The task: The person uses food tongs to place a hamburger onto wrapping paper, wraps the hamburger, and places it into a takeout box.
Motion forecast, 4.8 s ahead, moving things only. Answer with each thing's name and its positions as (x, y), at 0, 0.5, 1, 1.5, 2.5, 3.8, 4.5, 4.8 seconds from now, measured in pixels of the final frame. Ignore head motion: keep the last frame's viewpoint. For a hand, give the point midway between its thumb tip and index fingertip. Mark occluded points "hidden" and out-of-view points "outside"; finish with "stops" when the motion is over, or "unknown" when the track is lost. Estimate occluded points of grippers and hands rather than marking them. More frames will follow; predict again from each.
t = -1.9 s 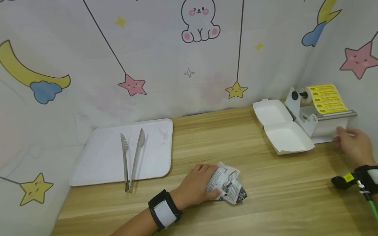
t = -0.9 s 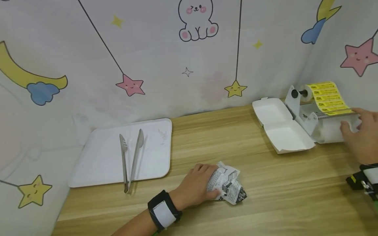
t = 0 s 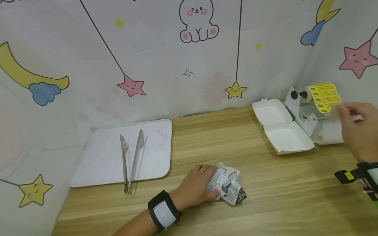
yellow sticker label: (335, 110) (281, 140) (217, 175) (221, 188) (226, 189) (228, 195) stops
left hand: (215, 177) (215, 177) (215, 178) (215, 177) (215, 178) (215, 176) (213, 167) (219, 159)
right hand: (327, 106) (227, 168) (218, 180) (221, 194) (219, 185) (221, 186) (235, 165) (254, 151)

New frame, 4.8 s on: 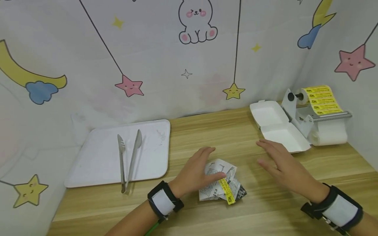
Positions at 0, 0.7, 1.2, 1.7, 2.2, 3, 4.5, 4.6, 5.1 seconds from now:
hamburger wrapped in printed paper: (220, 180) (220, 180) (220, 180) (220, 180) (220, 180) (222, 179) (227, 167) (235, 165) (261, 170)
yellow sticker label: (227, 191) (227, 191) (227, 191) (227, 191) (225, 190) (221, 190) (230, 177) (239, 174) (266, 178)
clamshell burger takeout box: (279, 128) (278, 128) (277, 128) (262, 139) (257, 155) (253, 157) (256, 153) stops
left hand: (217, 159) (273, 152) (274, 162) (257, 178) (250, 199) (217, 173) (219, 169) (227, 166) (250, 167)
right hand: (251, 151) (295, 139) (291, 146) (275, 157) (268, 179) (241, 171) (230, 169) (238, 166) (262, 169)

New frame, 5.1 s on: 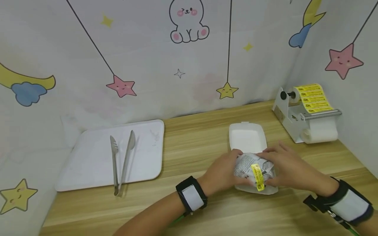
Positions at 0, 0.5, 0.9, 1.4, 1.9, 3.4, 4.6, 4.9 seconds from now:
clamshell burger takeout box: (250, 153) (250, 153) (247, 154) (244, 155) (244, 154) (247, 157) (249, 171) (249, 170)
left hand: (243, 166) (234, 165) (236, 167) (236, 171) (231, 169) (216, 136) (226, 161) (227, 160)
right hand: (255, 168) (253, 171) (254, 171) (252, 170) (250, 168) (263, 133) (258, 162) (259, 161)

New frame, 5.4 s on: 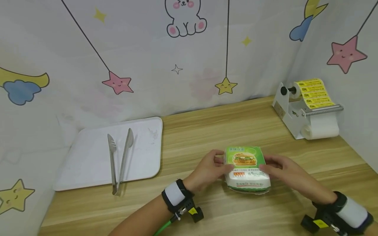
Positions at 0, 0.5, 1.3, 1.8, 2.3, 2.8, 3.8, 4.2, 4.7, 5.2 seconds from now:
left hand: (225, 158) (228, 165) (221, 169) stops
right hand: (256, 160) (254, 160) (248, 171) (249, 170) (249, 171) (250, 171) (236, 174) (238, 171) (238, 169) (239, 172)

